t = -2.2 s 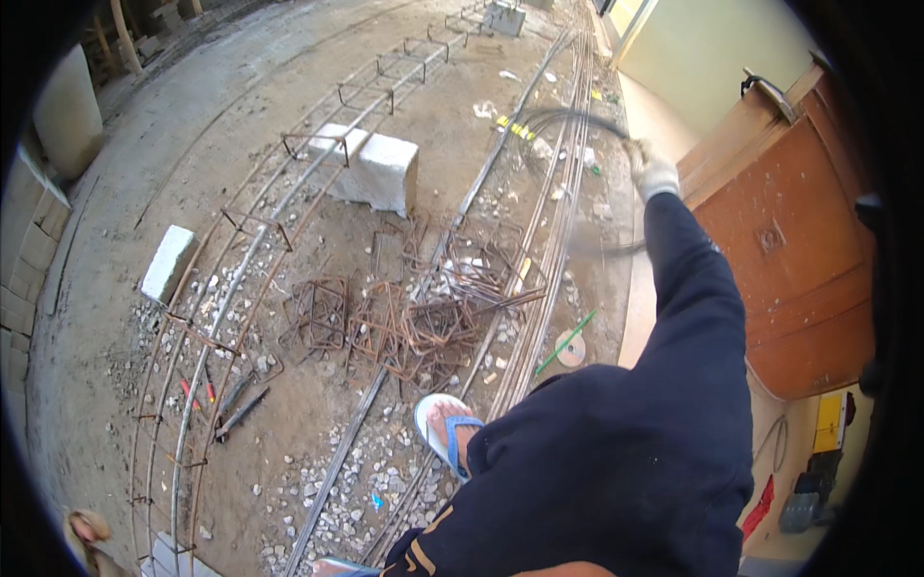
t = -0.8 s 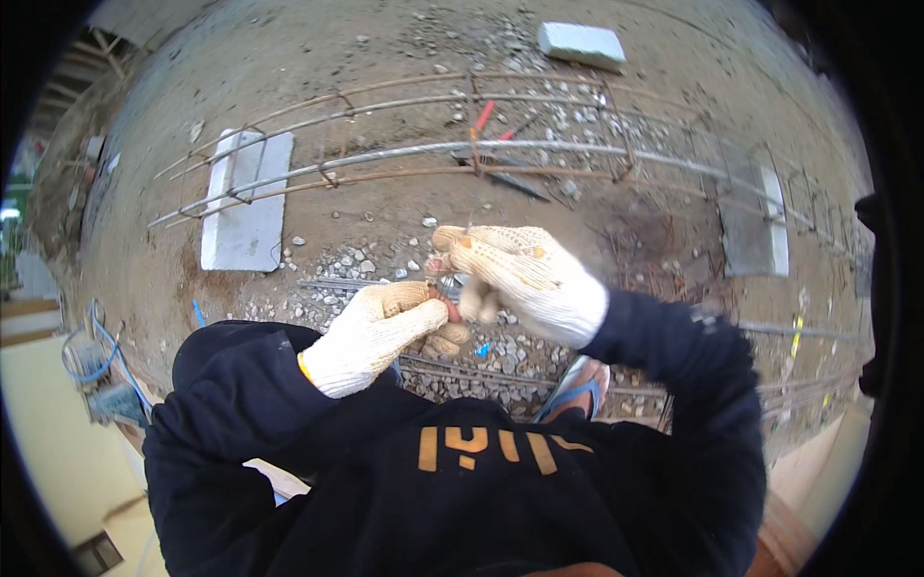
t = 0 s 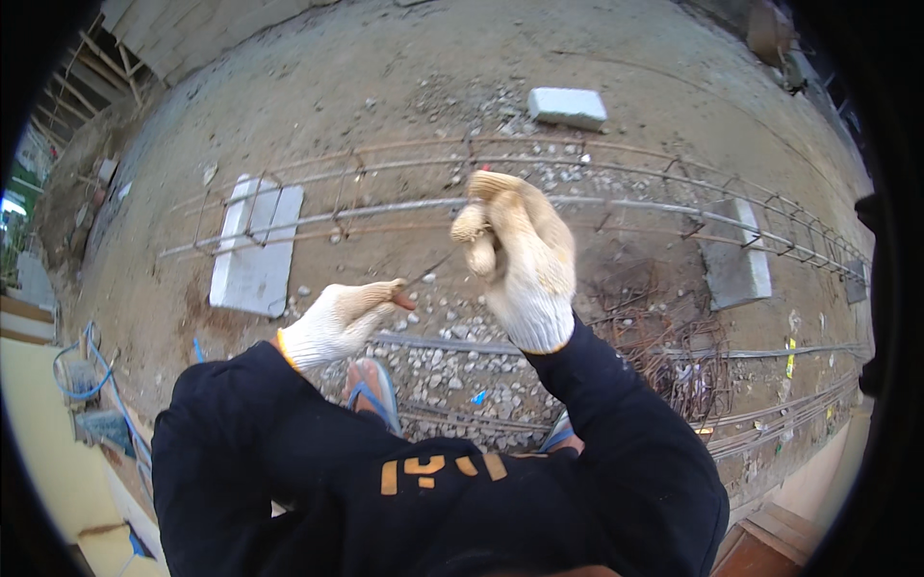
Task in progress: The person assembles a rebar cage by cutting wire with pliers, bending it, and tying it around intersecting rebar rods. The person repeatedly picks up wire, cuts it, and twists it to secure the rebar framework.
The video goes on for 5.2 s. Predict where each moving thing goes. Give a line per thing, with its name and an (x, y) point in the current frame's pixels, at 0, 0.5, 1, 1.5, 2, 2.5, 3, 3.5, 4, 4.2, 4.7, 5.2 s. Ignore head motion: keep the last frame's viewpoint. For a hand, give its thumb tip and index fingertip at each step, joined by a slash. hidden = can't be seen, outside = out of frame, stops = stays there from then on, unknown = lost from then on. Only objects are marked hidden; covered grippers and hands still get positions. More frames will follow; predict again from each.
coil of thin dark tie wire: (465, 248) (389, 238) (408, 261) (410, 240) (410, 252) (446, 208) (493, 213) (417, 262) (428, 272) (427, 263) stops
left hand: (387, 307)/(402, 296) (343, 227)/(351, 217) (381, 241)/(403, 247) (393, 257)/(401, 257) (410, 282)/(413, 280) (409, 281)/(417, 275) (387, 304)/(403, 302) (401, 312)/(414, 301) (423, 319)/(433, 304) (424, 316)/(434, 302) (420, 304)/(428, 294) (419, 308)/(427, 295)
right hand: (501, 204)/(468, 195) (367, 252)/(353, 256) (373, 281)/(363, 293) (418, 228)/(415, 211) (401, 236)/(394, 216) (486, 152)/(477, 139) (577, 114)/(558, 103) (431, 230)/(425, 237) (428, 242)/(422, 239) (425, 238)/(427, 212) (443, 232)/(435, 230) (443, 242)/(423, 236)

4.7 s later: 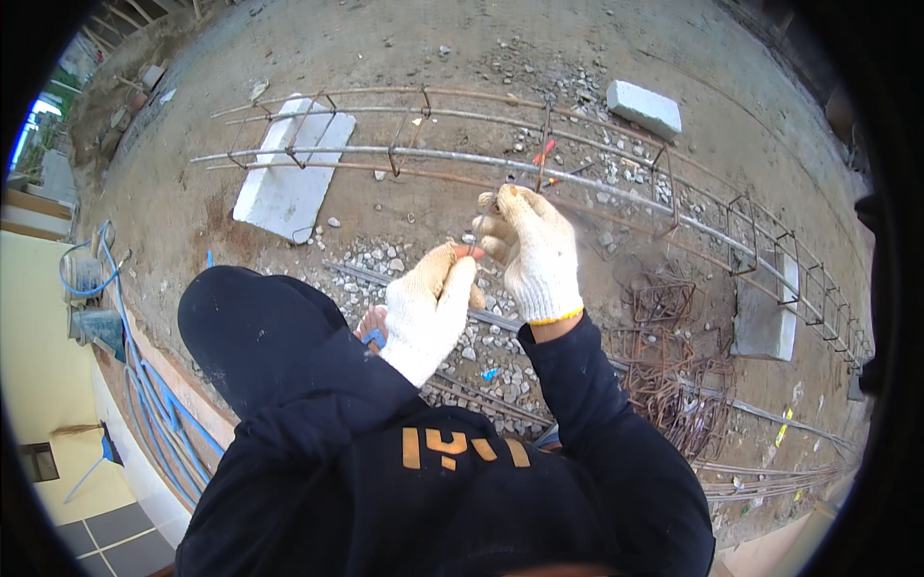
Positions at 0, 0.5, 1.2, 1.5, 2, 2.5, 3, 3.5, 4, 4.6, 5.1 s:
coil of thin dark tie wire: (488, 219) (487, 224) (477, 232) (478, 222) (480, 223) (509, 227) (519, 233) (537, 238) (544, 240) (525, 235) (484, 232)
left hand: (465, 265)/(474, 255) (463, 268)/(473, 257) (446, 264)/(456, 251) (444, 262)/(449, 251) (463, 275)/(462, 253) (476, 278)/(479, 251) (482, 282)/(486, 257) (483, 293)/(496, 265) (489, 292)/(493, 271) (477, 288)/(481, 278) (468, 248)/(478, 257)
right hand: (509, 195)/(498, 191) (506, 205)/(485, 193) (492, 204)/(480, 198) (484, 201)/(482, 182) (487, 195)/(515, 166) (520, 192)/(514, 158) (525, 177)/(534, 151) (552, 178)/(555, 150) (575, 167)/(567, 137) (528, 189)/(539, 167) (488, 210)/(490, 186)

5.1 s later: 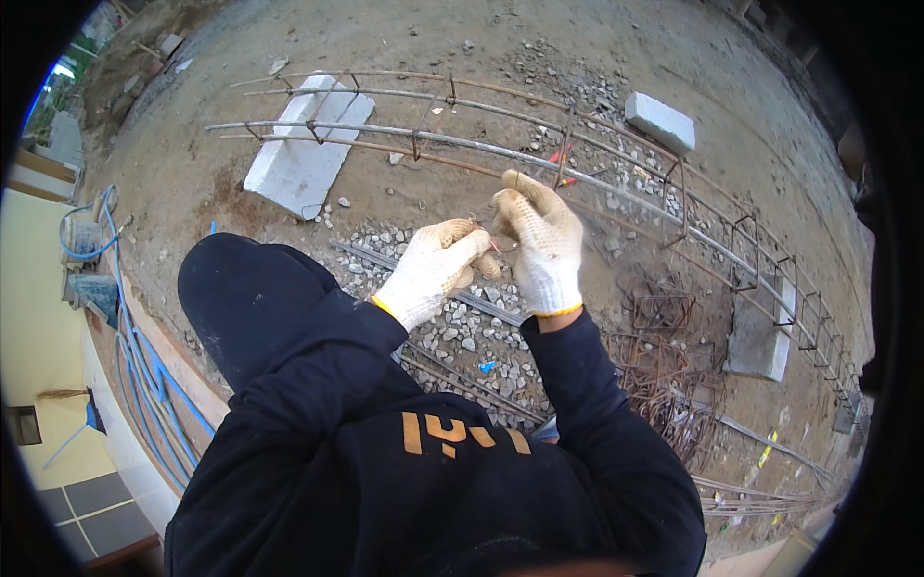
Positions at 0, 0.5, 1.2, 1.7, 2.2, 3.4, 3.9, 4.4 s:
coil of thin dark tie wire: (501, 222) (495, 237) (499, 230) (498, 230) (487, 237) (522, 284) (524, 278) (552, 271)
left hand: (484, 236)/(492, 246) (490, 244)/(492, 255) (488, 253)/(487, 270) (472, 225)/(480, 238) (482, 238)/(484, 246) (495, 291)/(490, 301) (496, 272)/(490, 283) (492, 270)/(482, 282)
right hand: (507, 201)/(510, 179) (483, 215)/(488, 198) (507, 212)/(499, 203) (521, 196)/(513, 179) (487, 220)/(490, 207) (516, 289)/(511, 294) (525, 296)/(515, 293) (540, 266)/(537, 269)

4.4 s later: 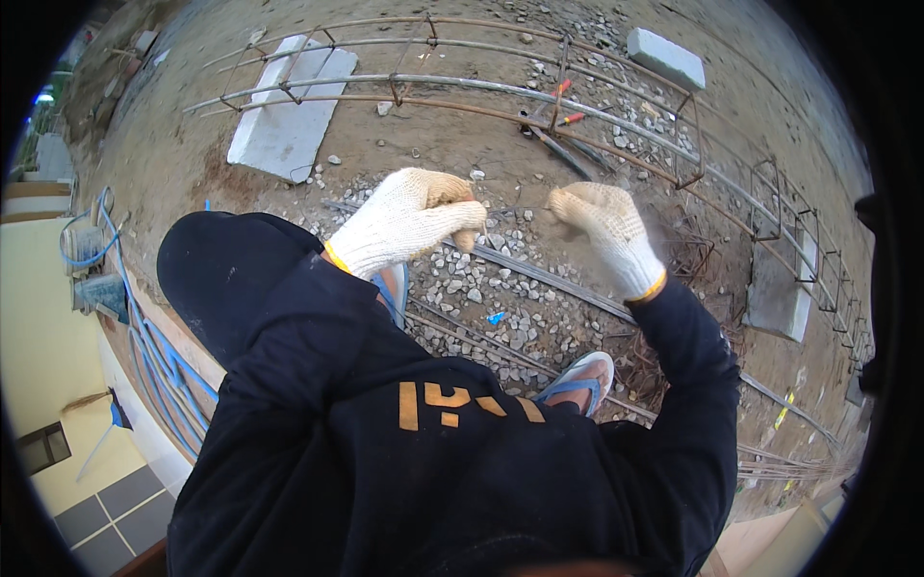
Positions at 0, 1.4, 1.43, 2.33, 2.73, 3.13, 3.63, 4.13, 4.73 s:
coil of thin dark tie wire: (556, 213) (600, 137) (600, 137) (599, 127) (604, 128) (605, 127) (606, 127) (551, 143) (566, 150)
left hand: (487, 215)/(478, 229) (391, 107)/(369, 88) (389, 105)/(368, 89) (379, 89)/(367, 80) (386, 96)/(365, 79) (385, 97)/(372, 78) (372, 104)/(356, 78) (256, 89)/(231, 64) (410, 127)/(391, 88)
right hand: (542, 209)/(539, 212) (657, 146)/(644, 121) (658, 146)/(645, 121) (665, 130)/(655, 104) (670, 126)/(663, 100) (670, 127)/(664, 101) (673, 138)/(664, 113) (592, 146)/(572, 117) (583, 146)/(575, 131)

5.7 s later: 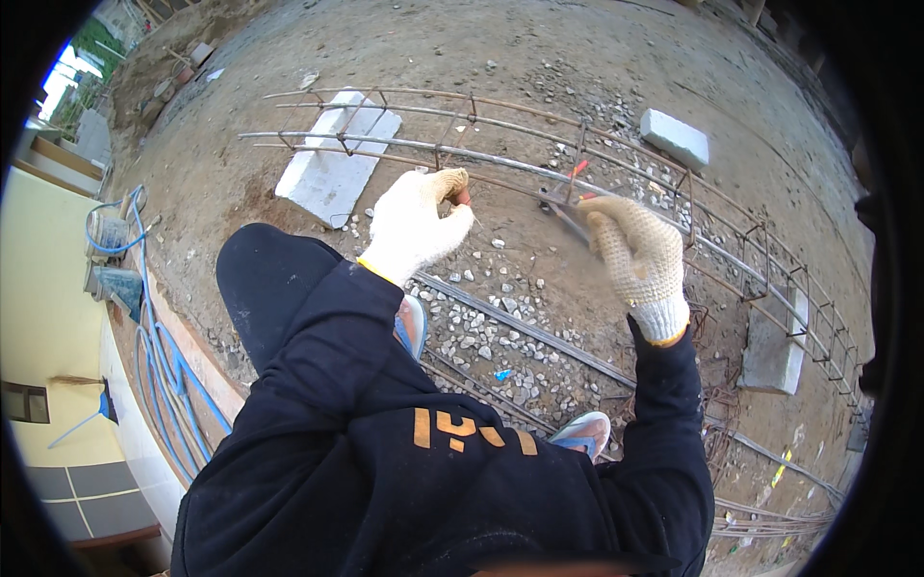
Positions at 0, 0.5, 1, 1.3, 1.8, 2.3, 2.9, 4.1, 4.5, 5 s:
coil of thin dark tie wire: (580, 224) (561, 191) (629, 36) (506, 164) (590, 94) (625, 61) (599, 158) (532, 202) (546, 200) (555, 227)
left hand: (461, 208)/(461, 189) (310, 143)/(377, 76) unknown
right hand: (591, 222)/(586, 209) (589, 192)/(566, 157) (657, 62)/(631, 13) (579, 203)/(546, 159) (648, 100)/(607, 68) (685, 81)/(663, 71) (649, 191)/(640, 204) (562, 248)/(537, 230) (555, 217)/(553, 228) (561, 271)/(547, 249)

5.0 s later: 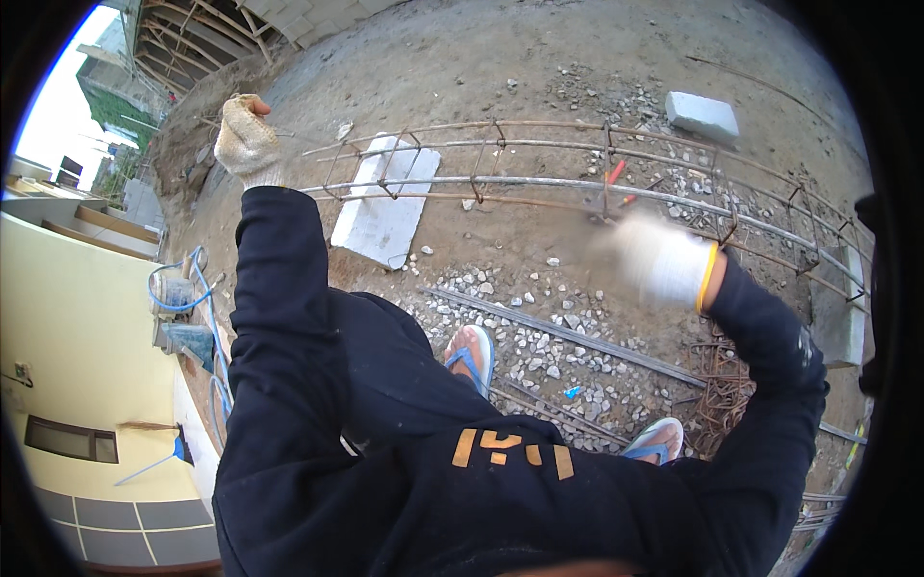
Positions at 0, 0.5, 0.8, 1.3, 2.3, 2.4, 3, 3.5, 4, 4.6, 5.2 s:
coil of thin dark tie wire: (592, 238) (610, 247) (707, 148) (620, 237) (731, 133) (684, 117) (653, 235) (604, 282) (633, 179) (623, 168) (611, 344)
left hand: (236, 107)/(261, 110) (243, 100)/(265, 102) (237, 100)/(260, 102) (258, 81)/(285, 88) (250, 99)/(273, 104) (248, 99)/(271, 100) (236, 97)/(264, 100) (276, 77)/(298, 83) (239, 82)/(274, 92) (241, 87)/(283, 98) (248, 90)/(278, 99)
right hand: (607, 281)/(590, 261) (629, 325)/(615, 311) (749, 129)/(726, 111) (634, 293)/(626, 194) (786, 134)/(759, 122) (726, 115)/(712, 113) (669, 257)/(664, 243) (643, 336)/(637, 206) (687, 197)/(687, 169) (636, 188)/(648, 130) (677, 364)/(653, 349)

